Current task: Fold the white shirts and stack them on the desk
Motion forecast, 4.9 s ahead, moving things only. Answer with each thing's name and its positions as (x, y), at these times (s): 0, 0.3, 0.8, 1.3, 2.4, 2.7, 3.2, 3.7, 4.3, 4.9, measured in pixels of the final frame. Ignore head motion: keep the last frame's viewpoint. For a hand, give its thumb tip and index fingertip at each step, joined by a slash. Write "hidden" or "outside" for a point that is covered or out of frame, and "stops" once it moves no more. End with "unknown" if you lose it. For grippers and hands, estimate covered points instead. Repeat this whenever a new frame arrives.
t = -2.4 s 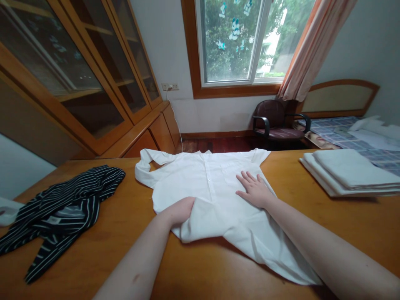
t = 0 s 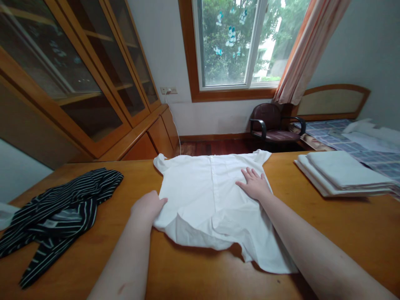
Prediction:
white button-up shirt: (215, 200) (214, 200) (214, 205) (214, 208) (214, 210) (215, 211) (216, 219) (218, 223) stops
left hand: (167, 198)/(160, 201) (212, 235)/(219, 208) (172, 269)/(191, 225) (154, 222)/(143, 228) (206, 185)/(204, 175) (205, 187)/(200, 175) (205, 197)/(200, 184) (205, 210)/(200, 194) (205, 219)/(201, 201) (205, 186)/(201, 177)

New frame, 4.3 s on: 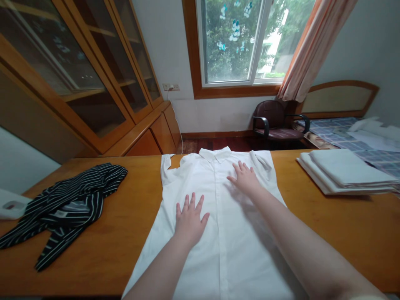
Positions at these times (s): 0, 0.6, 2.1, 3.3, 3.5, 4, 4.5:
left hand: (206, 213)/(202, 197) (206, 182)/(203, 174) (201, 185)/(197, 175) (201, 184)/(197, 175) (202, 184)/(197, 175) (202, 184)/(198, 174) (194, 177)/(193, 172)
right hand: (228, 177)/(234, 166) (230, 186)/(234, 174) (279, 160)/(276, 161) (321, 166)/(324, 163) (286, 164)/(290, 166) (269, 165)/(267, 163) (250, 175)/(254, 167)

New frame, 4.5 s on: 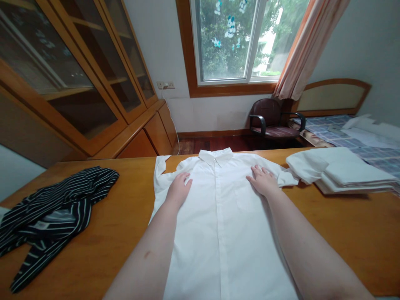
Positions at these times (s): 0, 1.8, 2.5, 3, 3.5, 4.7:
left hand: (190, 179)/(188, 174) (152, 177)/(151, 179) (135, 166)/(153, 170) (139, 179)/(131, 176) (162, 178)/(166, 173) (179, 185)/(172, 191)

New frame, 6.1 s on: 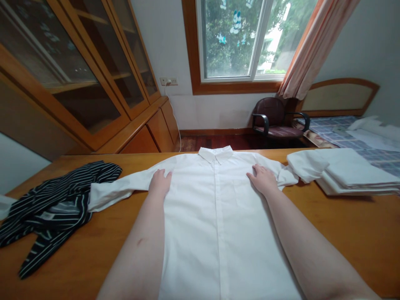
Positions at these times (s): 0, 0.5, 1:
left hand: (169, 173)/(164, 170) (135, 183)/(120, 182) (130, 172)/(136, 169)

